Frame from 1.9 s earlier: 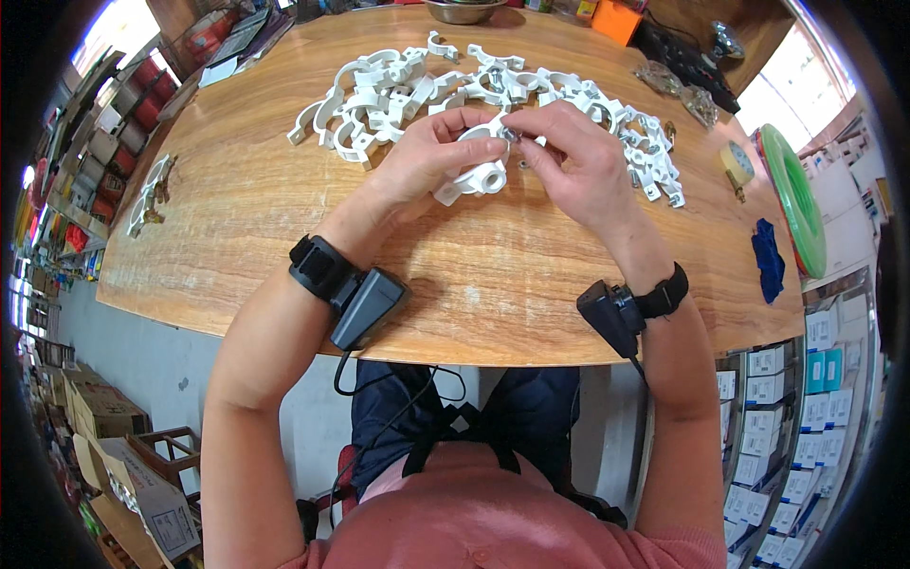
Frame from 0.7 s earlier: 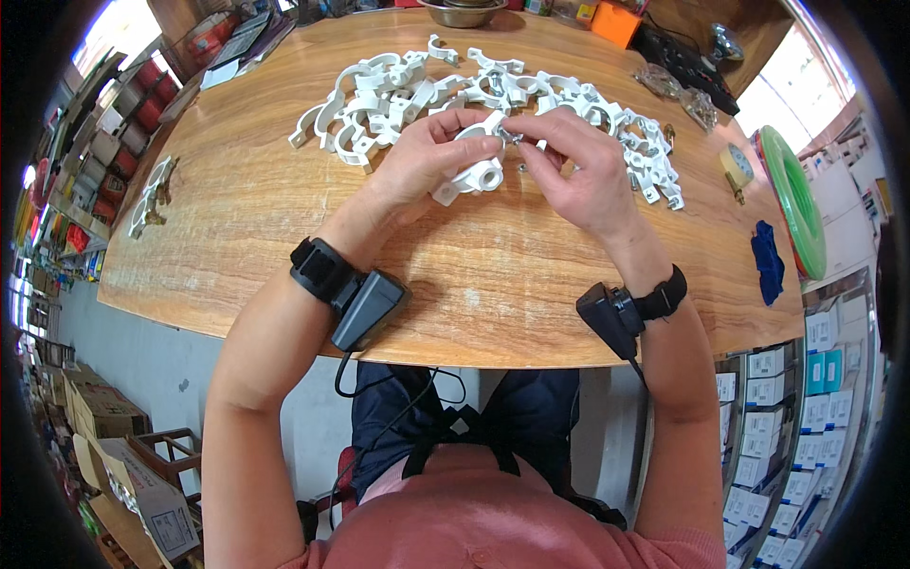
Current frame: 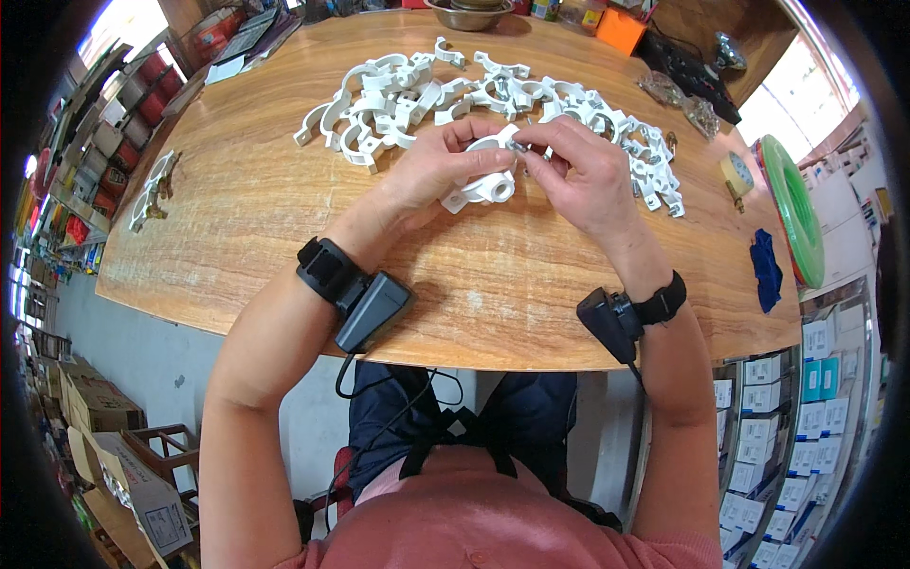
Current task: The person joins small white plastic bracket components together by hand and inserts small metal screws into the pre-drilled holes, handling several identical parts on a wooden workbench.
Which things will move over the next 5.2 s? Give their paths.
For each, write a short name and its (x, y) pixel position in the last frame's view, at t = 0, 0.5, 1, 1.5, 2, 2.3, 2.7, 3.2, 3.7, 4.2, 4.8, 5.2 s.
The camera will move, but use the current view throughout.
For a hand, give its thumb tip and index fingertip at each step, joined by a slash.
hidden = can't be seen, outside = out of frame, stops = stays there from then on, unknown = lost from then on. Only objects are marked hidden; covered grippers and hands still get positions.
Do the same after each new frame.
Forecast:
white plastic pipe clamp: (485, 172) (494, 162) (496, 159) (506, 157) (502, 157) (499, 159) (500, 157) (502, 159) (502, 160) (501, 159) (489, 145) (514, 153)
small metal screw: (518, 147) (530, 132) hidden hidden hidden hidden hidden hidden hidden hidden hidden (500, 90)
left hand: (510, 154)/(514, 132) (499, 139)/(503, 119) (497, 136)/(501, 120) (517, 155)/(514, 124) (505, 134)/(513, 126) (504, 134)/(511, 128) (501, 132)/(510, 127) (504, 132)/(512, 129) (507, 136)/(511, 131) (504, 133)/(511, 127) (464, 95)/(485, 89) (489, 108)/(502, 88)
right hand: (527, 155)/(524, 139) (527, 145)/(533, 133) (529, 137)/(530, 141) (541, 132)/(541, 140) (539, 130)/(538, 145) (538, 128)/(536, 149) (536, 133)/(535, 144) (535, 135)/(535, 144) (540, 130)/(532, 144) (534, 135)/(534, 143) (517, 162)/(506, 127) (541, 126)/(526, 125)

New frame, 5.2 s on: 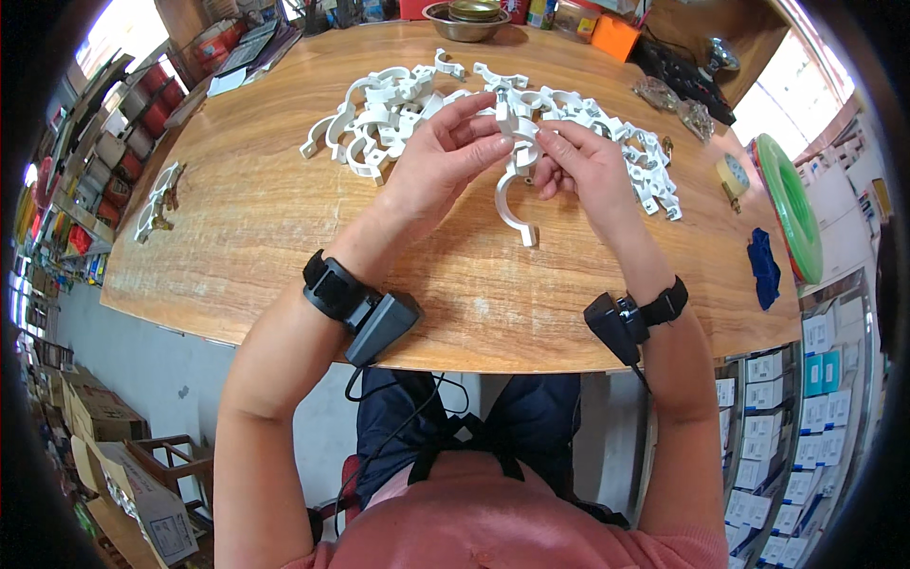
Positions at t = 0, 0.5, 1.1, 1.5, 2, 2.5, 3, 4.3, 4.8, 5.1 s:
white plastic pipe clamp: (516, 164) (526, 144) (511, 129) (503, 137) (501, 145) (489, 144) (502, 167) (502, 142) (548, 178) (528, 176)
small metal screw: (502, 102) hidden hidden hidden hidden (535, 149) hidden hidden hidden hidden
small metal screw: hidden (547, 177) (547, 177) (547, 177) (547, 177) (547, 177) (548, 182) (517, 121) (501, 119) (492, 118)
left hand: (492, 121)/(503, 101) (513, 164)/(524, 142) (491, 134)/(487, 116) (477, 122)/(490, 103) (496, 143)/(506, 124) (467, 118)/(483, 107) (481, 145)/(502, 127) (509, 148)/(512, 116) (515, 151)/(535, 141) (504, 138)/(528, 135)
right hand: (542, 136)/(527, 136) (584, 108)/(554, 113) (553, 124)/(531, 133) (542, 135)/(524, 142) (534, 153)/(514, 144) (558, 161)/(555, 156) (559, 186)/(559, 183) (541, 140)/(536, 117) (554, 134)/(548, 121) (534, 135)/(523, 126)

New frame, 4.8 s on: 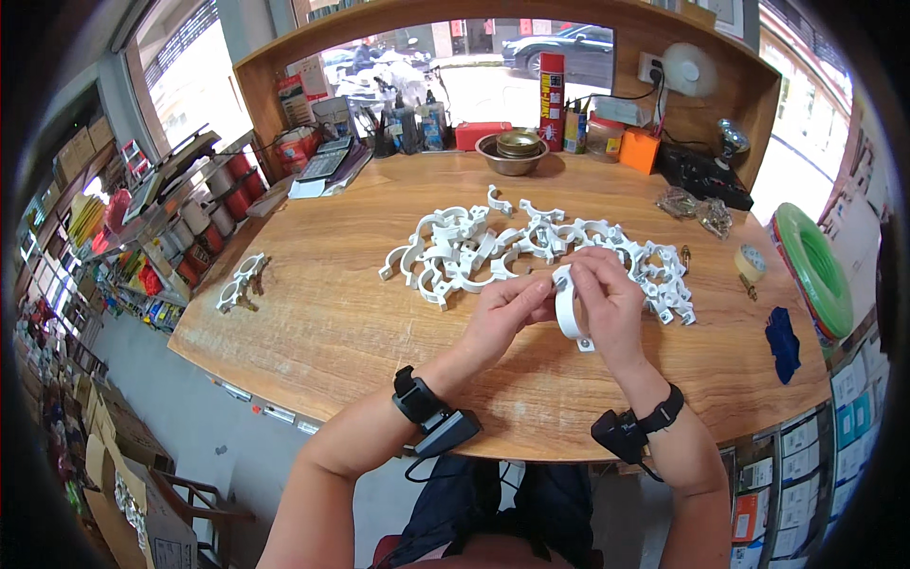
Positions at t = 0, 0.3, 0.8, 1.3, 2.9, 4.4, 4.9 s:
white plastic pipe clamp: (570, 306) (556, 305) (521, 300) (523, 317) (530, 331) stops
small metal screw: (535, 262) (529, 261) (520, 259) (531, 283) hidden (546, 296) (547, 295)
small metal nut: (563, 307) (563, 307) (563, 307) (563, 306) hidden (543, 300) (545, 298)
left hand: (545, 287)/(562, 276) (537, 277)/(557, 271) (509, 256)/(526, 265) (522, 273)/(532, 285) (535, 288)/(541, 300) stops
right hand: (574, 272)/(570, 260) (559, 273)/(552, 265) (574, 276)/(572, 268) (568, 311)/(566, 305) (549, 309)/(543, 295) stops

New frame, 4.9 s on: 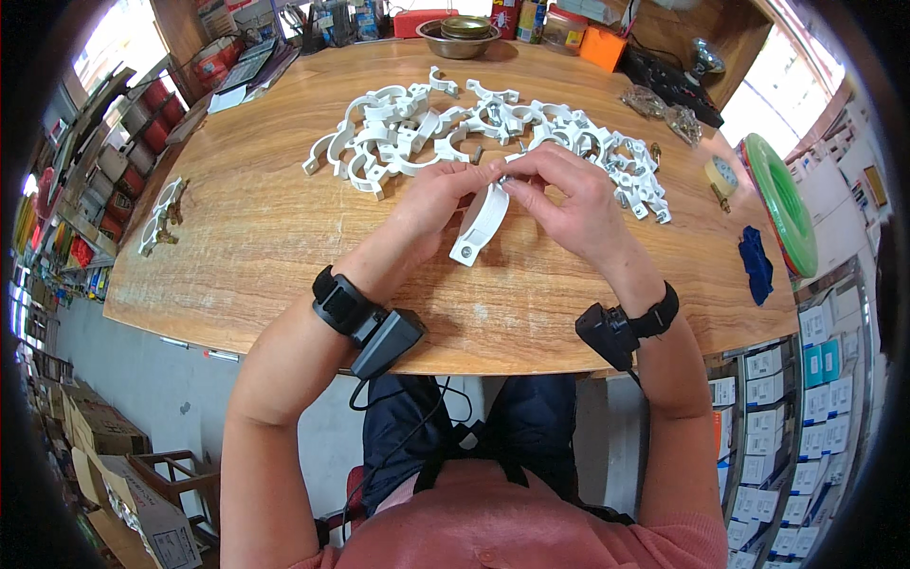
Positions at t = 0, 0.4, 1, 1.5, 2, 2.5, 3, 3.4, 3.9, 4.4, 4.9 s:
white plastic pipe clamp: (482, 220) (485, 219) (486, 216) (485, 219) (483, 217) (482, 215) (482, 217) (481, 215) (500, 201) (497, 194) (496, 193)
small metal screw: (507, 176) (509, 175) (506, 172) (507, 172) (507, 169) (502, 172) (503, 172) (503, 173) (509, 165) (515, 157) (517, 158)
left hand: (492, 166)/(501, 180) (494, 159)/(502, 178) (491, 161)/(503, 172) (490, 160)/(504, 173) (487, 160)/(501, 170) (489, 158)/(502, 170) (491, 158)/(502, 174) (491, 155)/(499, 173) (520, 188)/(530, 170) (520, 197)/(520, 170) (520, 199)/(514, 169)
right hand: (508, 189)/(511, 171) (510, 185)/(515, 168) (508, 183)/(511, 164) (509, 182)/(511, 163) (506, 184)/(512, 165) (505, 183)/(514, 166) (503, 185)/(512, 165) (502, 184)/(511, 165) (517, 166)/(527, 155) stops

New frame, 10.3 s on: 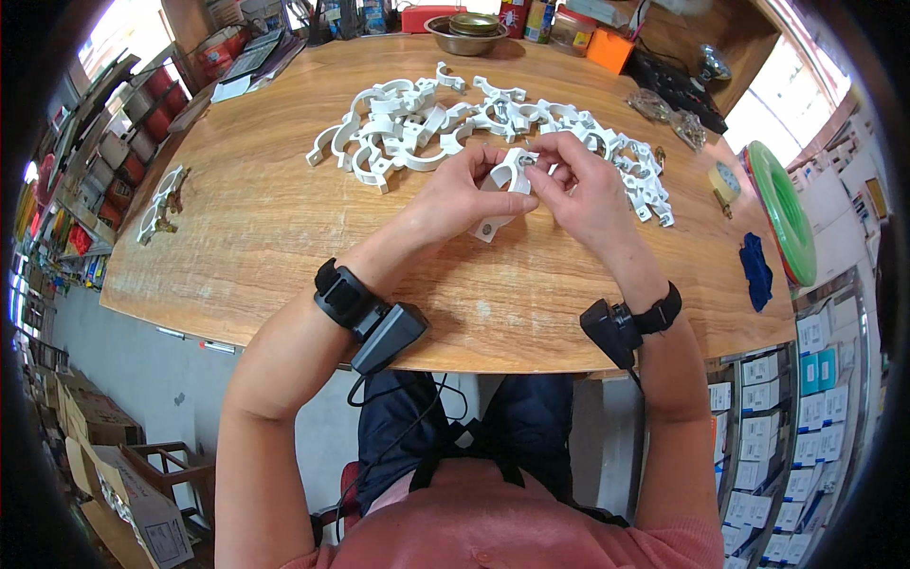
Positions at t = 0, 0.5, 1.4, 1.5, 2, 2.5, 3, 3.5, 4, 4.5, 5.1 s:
left hand: (528, 205)/(519, 172) (529, 207)/(524, 178) (524, 193)/(517, 162) (524, 192)/(517, 161) (523, 205)/(520, 174) (525, 206)/(519, 172) (525, 208)/(520, 173) (528, 211)/(521, 178) (527, 210)/(521, 176) (528, 213)/(504, 156) (530, 220)/(507, 165)
right hand: (533, 173)/(537, 161) (537, 176)/(533, 156) (545, 174)/(534, 159) (544, 177)/(533, 162) (538, 175)/(533, 157) (539, 172)/(535, 157) (538, 175)/(536, 158) (539, 179)/(534, 165) (544, 182)/(539, 164) (533, 178)/(547, 166) (526, 172)/(538, 183)

